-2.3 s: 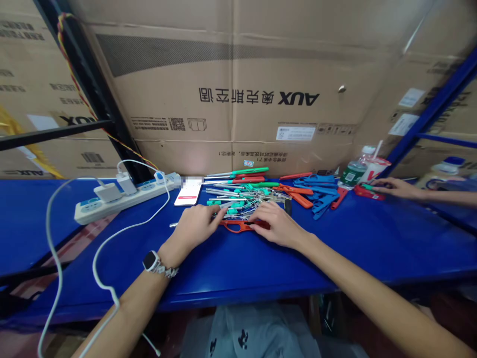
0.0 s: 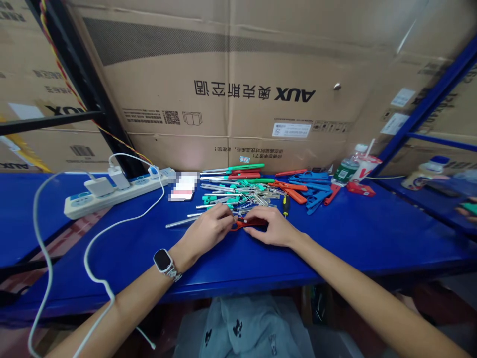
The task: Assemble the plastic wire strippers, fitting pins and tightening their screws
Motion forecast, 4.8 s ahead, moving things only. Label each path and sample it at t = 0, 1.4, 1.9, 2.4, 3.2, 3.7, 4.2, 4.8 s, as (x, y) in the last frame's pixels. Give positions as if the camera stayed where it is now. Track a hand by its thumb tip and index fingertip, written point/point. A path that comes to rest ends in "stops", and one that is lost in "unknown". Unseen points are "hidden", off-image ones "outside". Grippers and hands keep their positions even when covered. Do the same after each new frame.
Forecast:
long silver metal tube with wired insert: (189, 221) (185, 236) (190, 236) (194, 236) hidden hidden hidden hidden
left hand: (234, 220)/(233, 228) (241, 224)/(239, 227) stops
right hand: (245, 227)/(244, 224) (250, 226)/(242, 224) (248, 223)/(241, 225) (249, 229)/(240, 226) (244, 212)/(242, 211) (251, 215)/(252, 220) (252, 223)/(246, 222) (252, 225)/(245, 223)

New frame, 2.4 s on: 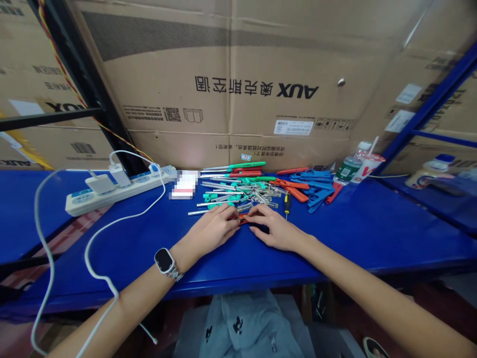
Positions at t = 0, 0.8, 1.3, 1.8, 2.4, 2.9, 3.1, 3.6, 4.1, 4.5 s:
orange handle shell, base half: (244, 221) (244, 218) (243, 218) (245, 220) (243, 220) (245, 219) (244, 219) (247, 217) (234, 220) (236, 220)
long silver metal tube with wired insert: (195, 234) hidden hidden hidden hidden hidden hidden (190, 238) (194, 233) (184, 219)
left hand: (240, 226)/(241, 226) (240, 224)/(242, 225) (241, 223)/(241, 225) (239, 224)/(245, 224) (238, 224)/(242, 223) (238, 227)/(237, 229) (239, 227)/(237, 227) (237, 223)/(249, 217) (215, 230)/(215, 221) (209, 218)/(216, 219)
right hand: (251, 228)/(241, 224) (245, 210)/(243, 209) (252, 213)/(254, 218) (253, 221)/(247, 220) (253, 223)/(246, 221) (254, 224)/(247, 221) (255, 228)/(246, 219) (258, 224)/(248, 207) (239, 233)/(234, 213) (239, 234)/(233, 213)

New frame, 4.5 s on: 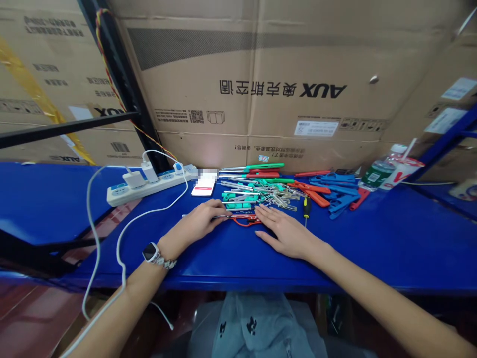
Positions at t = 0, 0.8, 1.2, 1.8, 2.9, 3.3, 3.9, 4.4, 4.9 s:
orange handle shell, cover half with green button: hidden hidden hidden hidden hidden hidden (306, 184) (283, 194) (258, 208)
left hand: (227, 217)/(234, 218) (224, 217)/(233, 219) (230, 222)/(236, 218) (233, 219)/(236, 213) (259, 191)/(258, 196) (271, 192)/(269, 197) (295, 186)/(297, 184) (271, 190)/(277, 186) (250, 204)/(255, 202)
right hand: (256, 234)/(250, 213) (257, 234)/(253, 213) (259, 233)/(253, 212) (259, 232)/(256, 210) (286, 196)/(279, 195) (306, 196)/(299, 193) (307, 187)/(302, 186) (282, 199)/(276, 185) (260, 216)/(256, 203)

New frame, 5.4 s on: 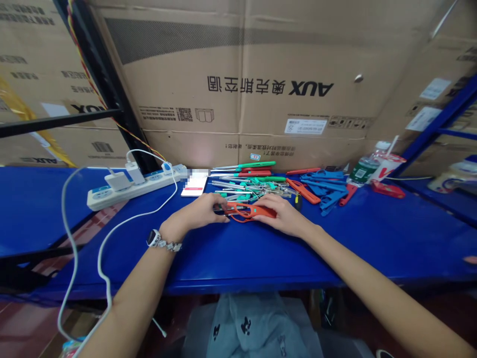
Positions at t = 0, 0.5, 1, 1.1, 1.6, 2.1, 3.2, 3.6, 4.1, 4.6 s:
left hand: (230, 220)/(228, 213) (226, 216)/(228, 215) (225, 220)/(227, 214) (226, 220)/(228, 213) (223, 219)/(228, 214) (226, 219)/(230, 215) (232, 220)/(234, 218) (231, 217)/(229, 226) (233, 216)/(237, 218) (233, 219)/(238, 219)
right hand: (255, 217)/(251, 208) (254, 222)/(248, 212) (254, 223)/(248, 213) (253, 224)/(247, 214) (249, 224)/(249, 214) (242, 227)/(239, 215) (242, 226)/(238, 216) (244, 222)/(243, 217) (239, 222)/(250, 220) (248, 217)/(251, 221)

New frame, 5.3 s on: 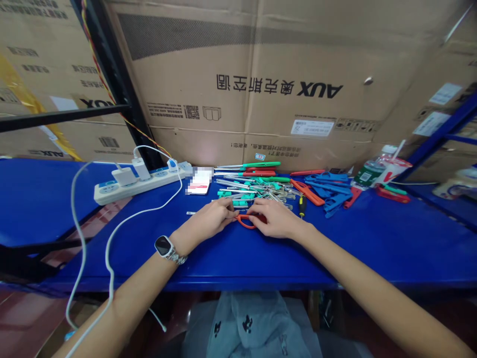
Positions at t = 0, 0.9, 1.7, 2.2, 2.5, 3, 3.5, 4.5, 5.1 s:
orange handle shell, base half: (251, 220) (256, 215) (252, 202) (244, 202) (243, 200) (220, 199) (220, 201) (233, 203) (232, 202)
long silver metal tube with wired insert: (207, 215) (221, 202) (238, 137) (282, 183) (276, 180) (255, 179) (253, 183) (269, 188) (272, 183)
orange handle shell, cover half with green button: (252, 218) (257, 212) (254, 202) (245, 200) (244, 198) (220, 197) (221, 199) (234, 201) (233, 200)
left hand: (239, 214)/(237, 223) (231, 200)/(227, 199) (263, 163)/(258, 178) (255, 201)/(250, 206) (252, 199)/(249, 203) (232, 192)/(228, 198) (232, 195)/(227, 202) (243, 202)/(241, 201) (239, 205)/(244, 190)
right hand: (249, 217)/(249, 220) (245, 217)/(255, 219) (253, 200)/(253, 209) (269, 187)/(268, 193) (262, 186)/(261, 191) (246, 200)/(244, 200) (249, 201)/(250, 199) (245, 197)/(248, 196) (235, 194)/(241, 199)

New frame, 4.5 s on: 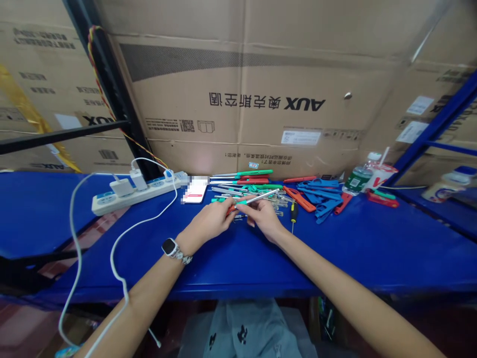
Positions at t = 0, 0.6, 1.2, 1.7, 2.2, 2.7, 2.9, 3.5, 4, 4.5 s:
orange handle shell, base half: (227, 211) (226, 210) (234, 207) (251, 205) (250, 234) (239, 228) stops
long silver metal tube with wired insert: (262, 196) (264, 191) (286, 179) (274, 158) (199, 229) (177, 242) stops
orange handle shell, cover half with green button: (228, 209) (226, 208) (234, 205) (252, 204) (250, 232) (239, 226) stops
small green plastic collar: (241, 203) (240, 202) (257, 192) (262, 182) hidden hidden hidden hidden (211, 235) (211, 235)
black and yellow screwdriver: (294, 217) (294, 217) (294, 217) (294, 217) (294, 217) (294, 217) (290, 216) (257, 184) (264, 192) (270, 191)
left hand: (237, 210)/(235, 209) (233, 213)/(237, 198) (232, 213)/(229, 213) (251, 218)/(257, 213) (254, 247)/(247, 254) (266, 235)/(262, 225) (275, 228)/(266, 226) (245, 207)/(241, 215) (238, 201)/(234, 211) (242, 212)/(239, 207)
right hand: (236, 206)/(241, 205) (226, 203)/(233, 207) (252, 187)/(257, 193) (245, 204)/(246, 205) (251, 240)/(244, 228) (285, 214)/(283, 203) (287, 217)/(290, 203) (254, 186)/(257, 176) (255, 193)/(259, 189) (258, 188)/(261, 190)

